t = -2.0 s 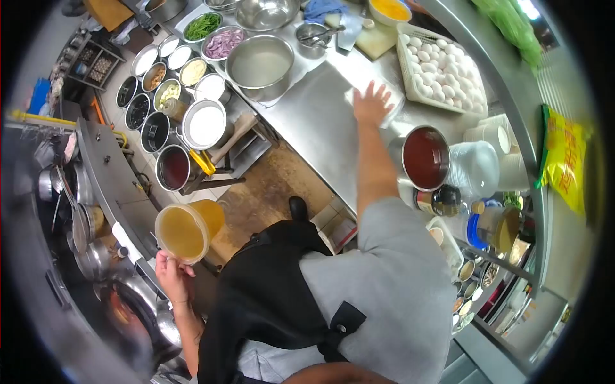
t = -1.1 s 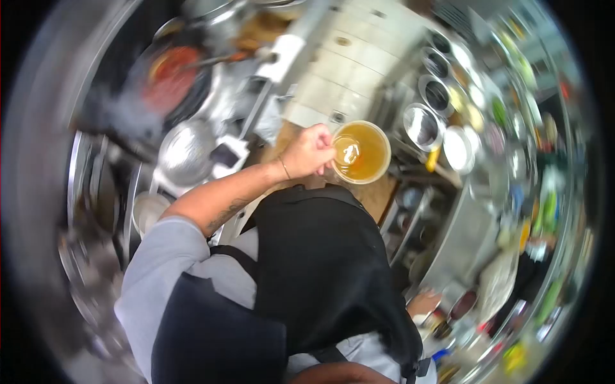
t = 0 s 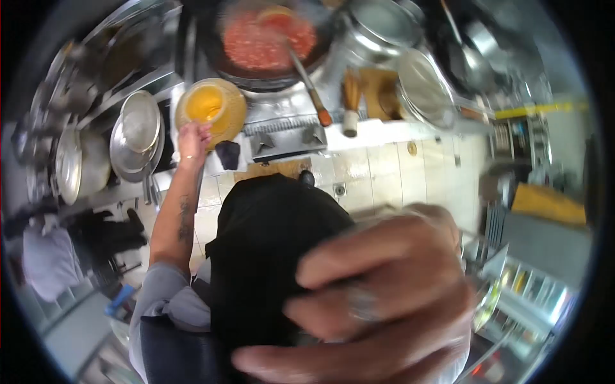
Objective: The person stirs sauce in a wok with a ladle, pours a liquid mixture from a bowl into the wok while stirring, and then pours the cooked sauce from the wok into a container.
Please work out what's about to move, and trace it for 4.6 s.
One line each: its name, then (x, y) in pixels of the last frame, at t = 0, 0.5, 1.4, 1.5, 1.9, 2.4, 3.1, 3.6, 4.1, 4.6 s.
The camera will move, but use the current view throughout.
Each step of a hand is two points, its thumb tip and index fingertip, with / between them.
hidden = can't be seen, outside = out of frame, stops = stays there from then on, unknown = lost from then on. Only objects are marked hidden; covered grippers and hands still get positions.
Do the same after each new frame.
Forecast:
long metal ladle: (298, 67) (298, 67) (303, 46) (310, 33) (313, 33) (394, 41) (378, 38) (302, 72) (293, 64) (296, 68)
dark folded cloth: (228, 154) (228, 154) (199, 165) (194, 167) (201, 159) (194, 173) (193, 170) (192, 175) (201, 183) (202, 186)
left hand: (197, 118)/(199, 119) (197, 130)/(197, 134) (195, 160)/(198, 149) (185, 160)/(192, 150) (187, 150)/(197, 143) (179, 160)/(190, 155) (175, 158)/(189, 151) (178, 169)/(190, 150) (191, 177)/(196, 163) (196, 176)/(194, 167)
right hand: (312, 366)/(286, 369) (336, 104)/(336, 94) (323, 88)/(322, 58) (333, 82)/(333, 49) (340, 80)/(335, 54) (389, 62)/(399, 50) (391, 60)/(387, 49) (319, 89)/(316, 72) (303, 76)/(295, 65) (303, 87)/(300, 73)

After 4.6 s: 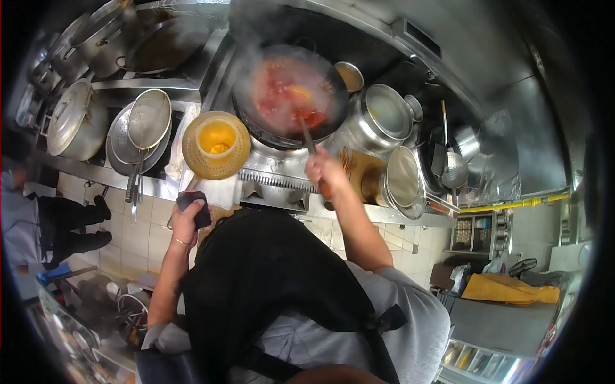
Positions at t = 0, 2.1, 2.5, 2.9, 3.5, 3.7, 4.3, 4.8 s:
black wok: (291, 97) (291, 97) (291, 97) (291, 97) (291, 97) (289, 95) (295, 104) (310, 122)
long metal ladle: (308, 137) (356, 89) (376, 93) (386, 123) (397, 115) (382, 97) (340, 69) (348, 79)
dark folded cloth: (196, 208) (195, 213) (195, 207) (248, 175) (281, 144) (283, 144) (275, 154) (279, 178)
left hand: (199, 198)/(198, 190) (198, 206)/(198, 199) (198, 198)/(199, 190) (256, 162)/(257, 162) (292, 123)/(293, 130) (289, 131)/(289, 134) (283, 146)/(283, 148) (285, 173)/(284, 174)
right hand: (312, 157)/(312, 144) (354, 104)/(353, 106) (367, 120)/(377, 104) (382, 129)/(383, 129) (387, 142)/(399, 125) (384, 125)/(391, 105) (362, 90)/(353, 70) (377, 108)/(367, 81)

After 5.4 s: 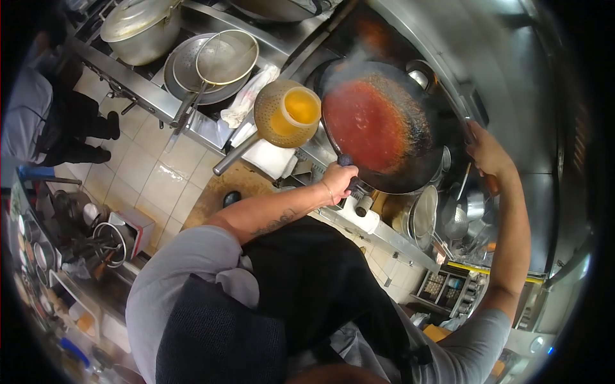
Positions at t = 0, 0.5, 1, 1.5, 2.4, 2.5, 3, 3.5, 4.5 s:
black wok: (382, 128) (379, 119) (388, 120) (396, 123) (401, 118) (401, 118) (399, 115) (398, 113) (377, 117)
long metal ladle: (459, 110) (457, 98) (464, 98) (469, 99) (475, 91) (475, 90) (473, 84) (472, 82) (458, 117)
dark folded cloth: (348, 169) (343, 166) (349, 165) (356, 166) (358, 162) (358, 161) (355, 161) (350, 161) (341, 152)
left hand: (357, 169)/(353, 171) (353, 164)/(351, 167) (359, 165)/(357, 169) (365, 166)/(363, 173) (368, 163)/(364, 167) (368, 162)/(364, 166) (363, 161)/(359, 165) (359, 162)/(358, 164) (350, 153)/(347, 156)
right hand: (473, 149)/(469, 122) (475, 136)/(468, 106) (484, 138)/(478, 105) (493, 142)/(486, 109) (501, 140)/(492, 104) (501, 139)/(492, 102) (502, 136)/(492, 97) (502, 133)/(489, 93) (461, 158)/(466, 134)

